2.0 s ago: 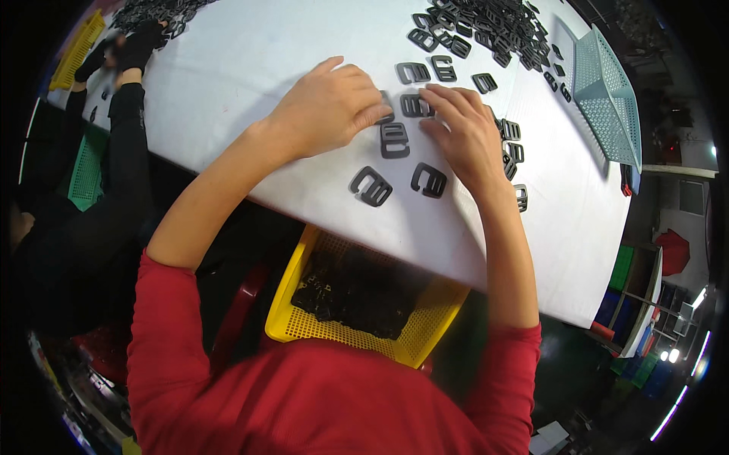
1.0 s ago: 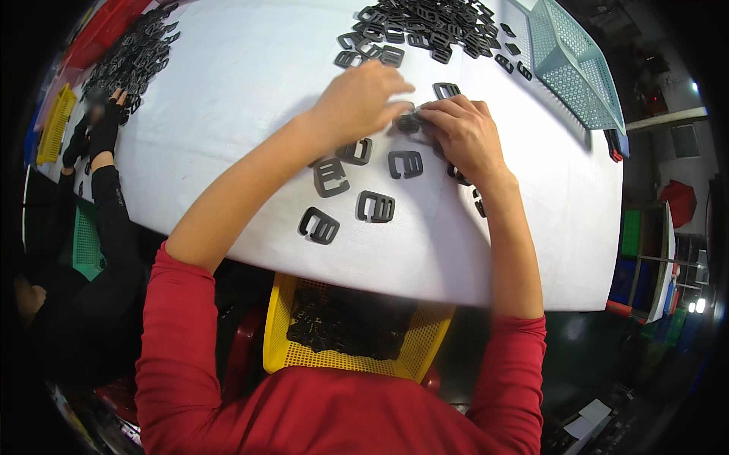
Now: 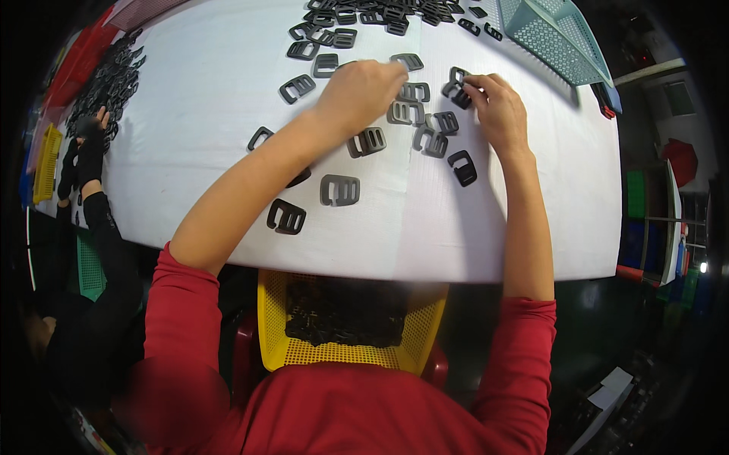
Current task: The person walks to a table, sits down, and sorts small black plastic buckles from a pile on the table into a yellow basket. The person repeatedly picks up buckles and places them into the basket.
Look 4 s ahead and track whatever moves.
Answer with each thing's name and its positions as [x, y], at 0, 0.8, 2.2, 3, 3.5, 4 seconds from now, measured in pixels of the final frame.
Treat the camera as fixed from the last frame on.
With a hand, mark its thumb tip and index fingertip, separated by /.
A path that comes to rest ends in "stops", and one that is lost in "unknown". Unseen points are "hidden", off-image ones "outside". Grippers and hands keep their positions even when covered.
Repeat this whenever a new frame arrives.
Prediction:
black plastic buckle: [286, 216] [286, 216] [286, 216] [286, 216] [301, 209] hidden
black plastic buckle: [313, 138] [313, 138] [313, 138] [313, 138] [330, 148] hidden
black plastic buckle: [367, 141] [367, 141] [367, 141] [365, 149] [344, 170] hidden
black plastic buckle: [462, 168] [462, 168] [434, 196] [401, 222] [398, 226] hidden
left hand: [399, 86]/[398, 78] [394, 101]/[405, 87] [414, 201]/[425, 179] [301, 223]/[291, 127] [326, 229]/[347, 139] [329, 324]/[359, 275]
right hand: [464, 89]/[463, 81] [435, 159]/[430, 137] [412, 128]/[413, 114] [373, 191]/[377, 139] [359, 181]/[360, 133] [396, 299]/[393, 261]

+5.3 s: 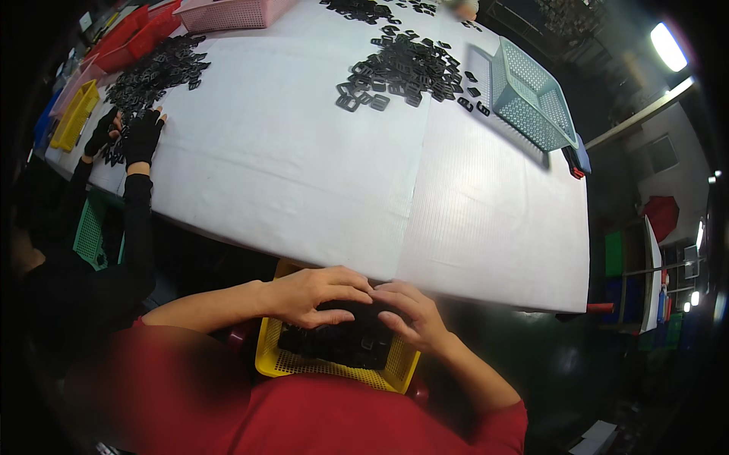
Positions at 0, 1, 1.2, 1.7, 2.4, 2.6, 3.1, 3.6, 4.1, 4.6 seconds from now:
black plastic buckle: hidden hidden hidden hidden [345, 122] [324, 134] stops
black plastic buckle: hidden hidden hidden [375, 88] [375, 88] [372, 86] [322, 118] stops
black plastic buckle: hidden hidden hidden hidden hidden [371, 142] [365, 139] [326, 154] stops
black plastic buckle: hidden hidden hidden hidden hidden hidden hidden hidden [422, 148] [408, 154]
left hand: [349, 313]/[368, 293] [411, 194]/[424, 178] [410, 209]/[426, 198] [369, 126]/[378, 115] [284, 144]/[290, 140] [279, 141]/[285, 133] [318, 194]/[323, 177] [310, 172]/[312, 165] [369, 175]/[379, 163] [363, 196]/[375, 178]
right hand: [382, 310]/[378, 288] [425, 176]/[424, 154] [435, 205]/[434, 184] [376, 132]/[381, 107] [345, 128]/[345, 118] [359, 93]/[362, 80] [358, 138]/[359, 127] [366, 133]/[376, 130] [425, 143]/[423, 134] [411, 169]/[411, 162]

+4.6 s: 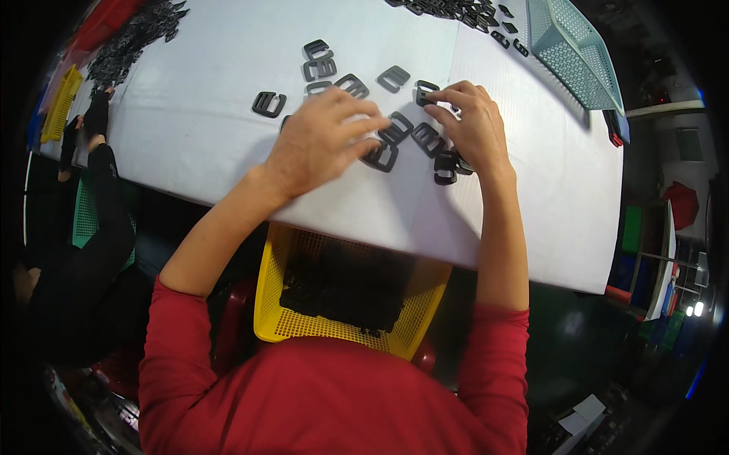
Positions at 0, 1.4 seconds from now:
left hand: [368, 144]/[384, 122] [448, 142]/[462, 127]
right hand: [430, 110]/[431, 102] [469, 182]/[477, 164]

